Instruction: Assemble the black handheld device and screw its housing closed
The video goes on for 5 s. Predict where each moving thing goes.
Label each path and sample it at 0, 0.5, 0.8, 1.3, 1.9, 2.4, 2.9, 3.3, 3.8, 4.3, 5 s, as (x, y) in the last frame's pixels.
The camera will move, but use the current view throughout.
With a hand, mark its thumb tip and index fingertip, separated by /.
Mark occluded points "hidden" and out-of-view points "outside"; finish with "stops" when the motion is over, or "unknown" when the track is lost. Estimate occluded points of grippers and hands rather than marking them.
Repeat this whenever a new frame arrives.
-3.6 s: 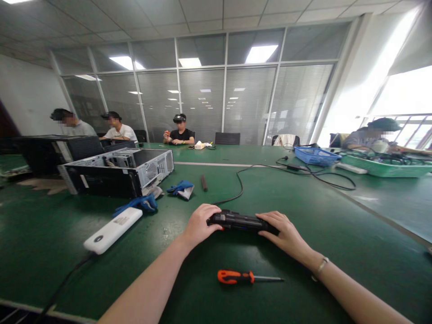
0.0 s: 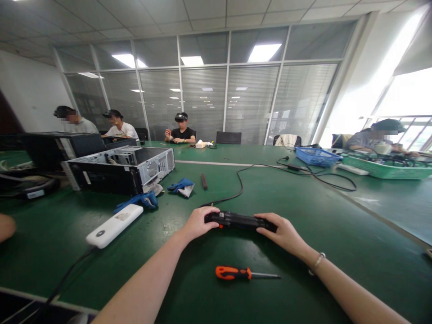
black corded electric screwdriver: (241, 221) (242, 222) (242, 221) (242, 223) (241, 223) (247, 227) (252, 228) stops
orange-handled screwdriver: (242, 274) (242, 274) (242, 274) (242, 274) (242, 274) (242, 274) (236, 268) (256, 213) (240, 218) stops
left hand: (218, 226)/(222, 212) (219, 227)/(221, 213) (219, 226)/(222, 212) (220, 229)/(222, 216) (220, 230)/(221, 216) (225, 233)/(225, 220) (226, 235)/(229, 219) stops
right hand: (259, 229)/(256, 217) (260, 229)/(256, 217) (260, 229)/(256, 218) (260, 230)/(256, 219) (260, 232)/(255, 220) (267, 235)/(261, 224) (237, 277)/(221, 259) (250, 215)/(265, 191) (242, 225)/(241, 205) stops

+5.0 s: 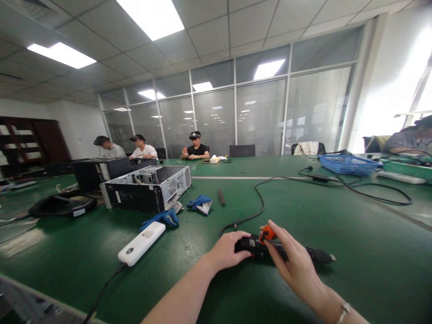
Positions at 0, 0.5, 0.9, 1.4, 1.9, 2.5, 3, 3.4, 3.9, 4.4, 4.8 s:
orange-handled screwdriver: (266, 235) (266, 236) (266, 236) (267, 237) (267, 238) (268, 236) (267, 235) (268, 236) (269, 235) (267, 234) (285, 227)
left hand: (252, 258)/(253, 237) (250, 257)/(253, 237) (250, 257)/(253, 237) (251, 257)/(253, 237) (250, 257)/(252, 236) (251, 257)/(253, 237) (250, 257)/(253, 236) (250, 256)/(253, 237) (251, 256)/(253, 237) (252, 262)/(253, 236) (256, 266)/(255, 243)
right hand: (272, 245)/(268, 223) (270, 245)/(272, 222) (270, 246)/(270, 224) (269, 246)/(268, 226) (270, 245)/(267, 227) (273, 246)/(272, 223) (274, 245)/(272, 222) (273, 245)/(273, 222) (274, 243)/(275, 220) (270, 242)/(271, 218) (284, 234)/(299, 212)

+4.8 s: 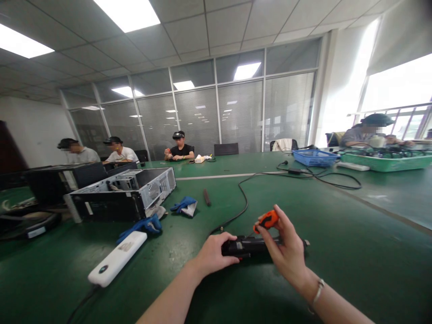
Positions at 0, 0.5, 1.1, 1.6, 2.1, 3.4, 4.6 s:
orange-handled screwdriver: (264, 222) (262, 216) (254, 222) (255, 222) (253, 224) (256, 225) (255, 227)
right hand: (263, 229)/(275, 207) (262, 221)/(270, 198) (257, 228)/(259, 206) (256, 228)/(258, 206) (253, 231)/(255, 208) (255, 230)/(256, 210) (254, 233)/(254, 212)

